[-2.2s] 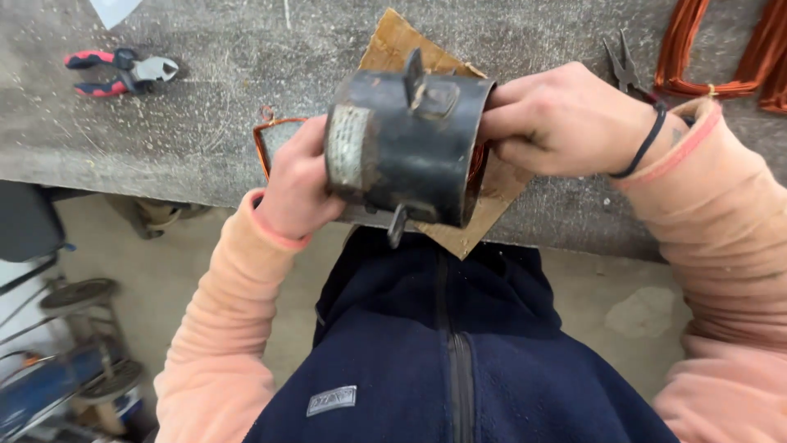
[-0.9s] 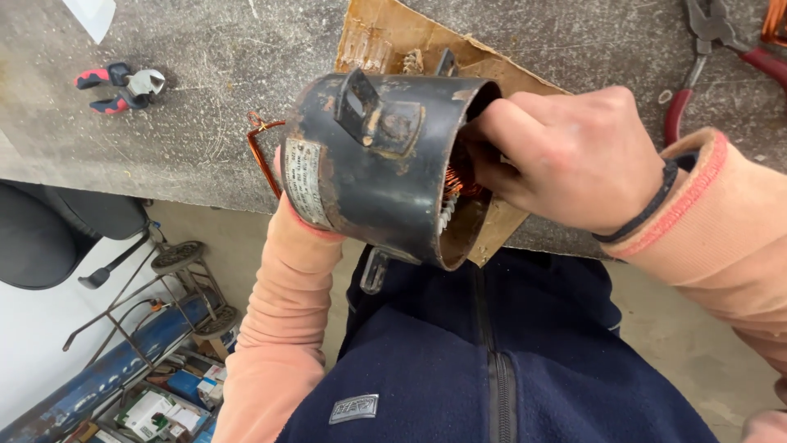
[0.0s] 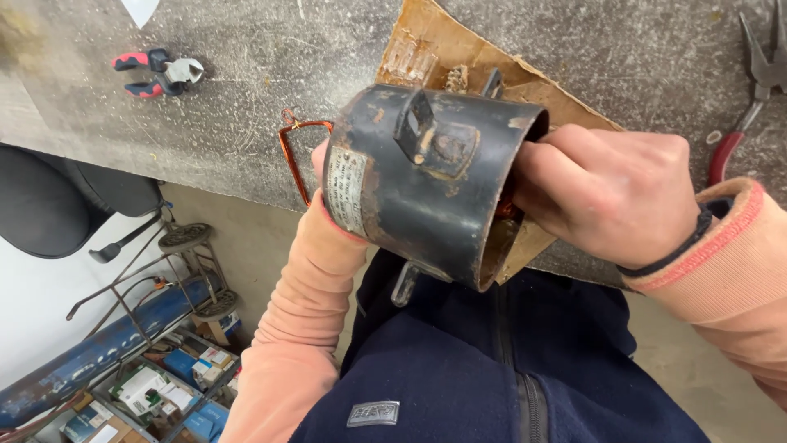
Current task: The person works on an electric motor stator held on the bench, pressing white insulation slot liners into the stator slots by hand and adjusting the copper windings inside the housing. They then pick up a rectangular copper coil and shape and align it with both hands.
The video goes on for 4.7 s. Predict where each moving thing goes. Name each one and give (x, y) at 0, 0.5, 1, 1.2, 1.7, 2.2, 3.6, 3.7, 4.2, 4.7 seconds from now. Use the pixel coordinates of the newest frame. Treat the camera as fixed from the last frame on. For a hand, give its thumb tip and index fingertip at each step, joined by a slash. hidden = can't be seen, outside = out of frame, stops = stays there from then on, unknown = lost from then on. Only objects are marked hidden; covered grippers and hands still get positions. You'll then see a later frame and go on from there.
black cylindrical motor stator with copper windings: (430, 185) (436, 176) (414, 176) (416, 175) (429, 179) (428, 176) (434, 180) (438, 170) (439, 201) (442, 182)
left hand: (424, 148)/(416, 106) (438, 140)/(434, 104) (443, 129)/(432, 85) (434, 130)/(423, 84) (394, 129)/(393, 94) (416, 138)/(404, 92) (431, 160)/(430, 135) (421, 157)/(422, 140) (405, 193)/(415, 178) (390, 176)/(401, 158)
right hand: (514, 192)/(523, 160) (517, 176)/(539, 152) (503, 186)/(531, 161) (503, 182)/(534, 157) (518, 177)/(534, 157) (518, 148)/(545, 143) (509, 216)/(496, 187) (514, 218)/(505, 184) (512, 227)/(498, 204) (503, 210)/(475, 180)

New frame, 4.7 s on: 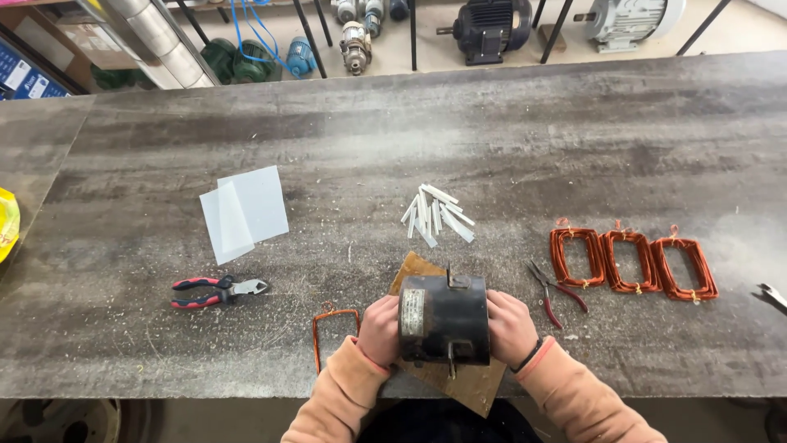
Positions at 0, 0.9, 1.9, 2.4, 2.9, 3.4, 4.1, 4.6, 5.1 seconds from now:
left hand: (415, 321)/(422, 308) (422, 324)/(427, 313) (404, 328)/(418, 310) (407, 337)/(420, 321) (407, 319)/(414, 304) (424, 316)/(420, 309) (421, 320)/(417, 308) (423, 321)/(421, 305) (435, 308)/(436, 290)
right hand: (475, 331)/(460, 313) (472, 332)/(460, 316) (498, 334)/(491, 317) (504, 327)/(487, 311) (496, 323)/(499, 308) (494, 327)/(503, 311) (497, 332)/(502, 315) (503, 338)/(508, 320) (496, 328)/(508, 312)

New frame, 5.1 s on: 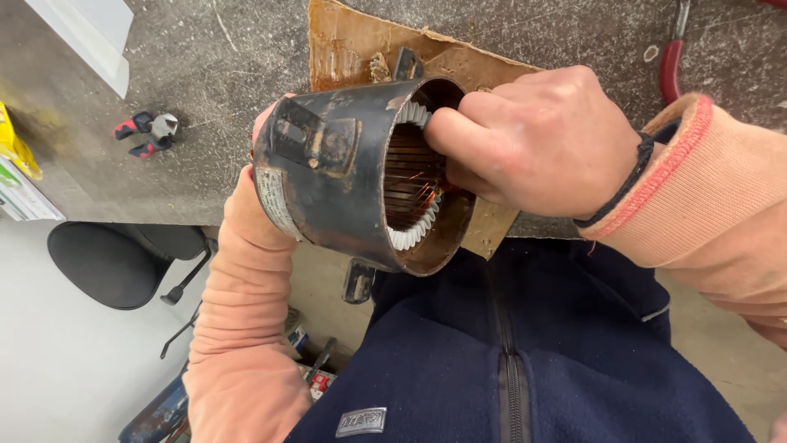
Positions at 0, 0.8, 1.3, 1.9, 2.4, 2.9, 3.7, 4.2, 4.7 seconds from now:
black cylindrical motor stator with copper windings: (363, 175) (373, 162) (354, 160) (353, 162) (359, 170) (362, 171) (375, 175) (359, 180) (355, 179)
left hand: (340, 145)/(331, 112) (353, 126)/(340, 118) (339, 135)/(334, 122) (334, 138)/(326, 127) (340, 156)/(335, 133) (387, 155)/(378, 120) (377, 153)/(357, 107) (379, 156)/(371, 131) (357, 152)/(348, 118)
right hand: (447, 171)/(467, 142) (469, 163)/(449, 132) (415, 163)/(418, 140) (432, 149)/(418, 132) (452, 149)/(438, 136) (461, 152)/(445, 138) (461, 166)/(461, 140) (451, 159)/(459, 145) (443, 168)/(464, 137)

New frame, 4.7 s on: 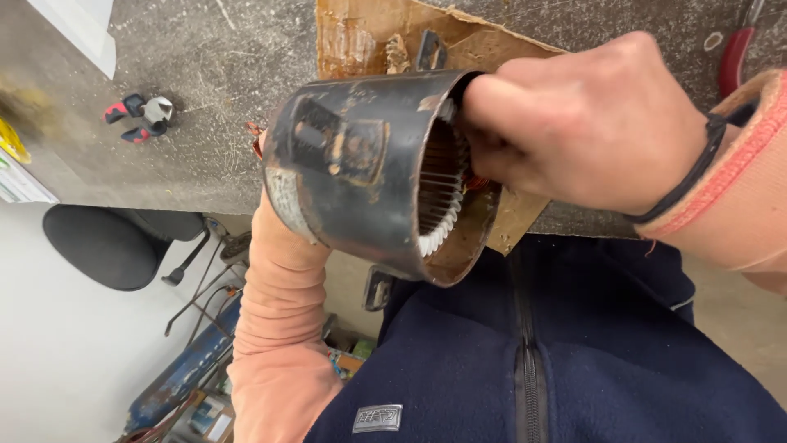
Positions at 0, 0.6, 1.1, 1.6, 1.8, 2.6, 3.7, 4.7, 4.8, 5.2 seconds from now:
black cylindrical motor stator with copper windings: (380, 175) (412, 161) (397, 195) (392, 175) (380, 162) (361, 167) (375, 168) (384, 160) (384, 155) (376, 147)
white folded insulation strip: hidden hidden hidden outside outside (447, 134) hidden (492, 128) (495, 126) (481, 107)
left hand: (379, 144)/(368, 108) (367, 146)/(356, 134) (345, 173)/(330, 159) (341, 150)/(327, 136) (349, 151)/(335, 124) (389, 180)/(374, 106) (364, 147)/(342, 102) (354, 133)/(343, 96) (357, 133)/(345, 97) (356, 118)/(340, 71)
right hand: (478, 159)/(504, 124) (492, 127)/(505, 105) (481, 25)/outside outside unknown

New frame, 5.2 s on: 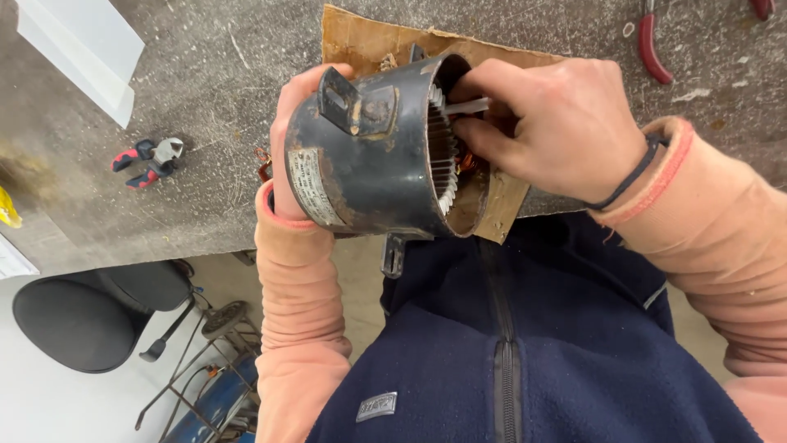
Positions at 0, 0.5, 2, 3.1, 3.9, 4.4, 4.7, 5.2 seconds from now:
black cylindrical motor stator with copper windings: (385, 148) (396, 139) (401, 150) (394, 149) (392, 149) (380, 152) (372, 167) (386, 152)
left hand: (369, 125)/(358, 89) (376, 128)/(368, 89) (365, 126)/(369, 91) (369, 134)/(374, 104) (369, 122)/(348, 78) (360, 124)/(346, 78) (369, 128)/(368, 87) (378, 127)/(376, 83)
right hand: (464, 131)/(459, 95) (477, 115)/(477, 97) (484, 131)/(466, 102) (475, 113)/(486, 98) (467, 112)/(485, 102) (456, 117)/(465, 98) (453, 125)/(469, 106) (451, 125)/(474, 98)

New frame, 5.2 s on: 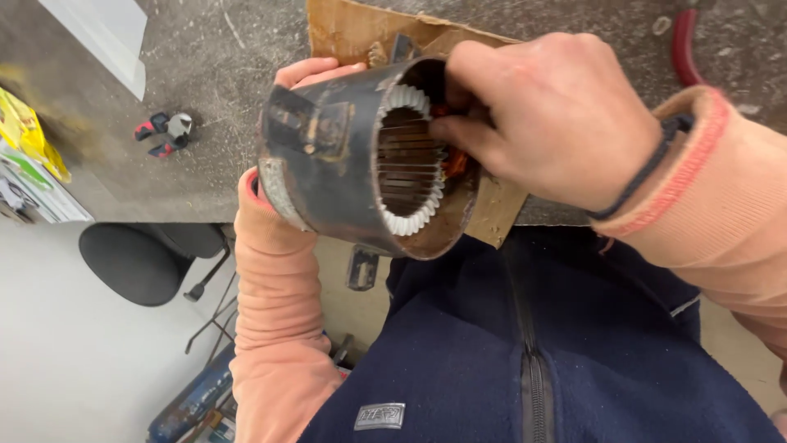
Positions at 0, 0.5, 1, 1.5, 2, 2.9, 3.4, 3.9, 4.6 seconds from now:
black cylindrical motor stator with copper windings: (366, 159) (381, 174) (390, 184) (389, 188) (393, 184) (412, 194) (408, 199) stops
left hand: (356, 132)/(355, 82) (359, 158)/(326, 115) (361, 175)/(359, 150) (357, 183)/(355, 159) (358, 176)/(372, 150) (352, 186)/(371, 163) (365, 178)/(379, 154) (343, 186)/(357, 176) (337, 189)/(329, 191)
right hand: (440, 129)/(467, 99) (472, 188)/(449, 172) (499, 183)/(468, 180) (493, 154)/(473, 164) (503, 138)/(475, 141) (535, 144)/(489, 141) (547, 142)/(495, 144) (544, 147)/(498, 143) (518, 145)/(512, 120)

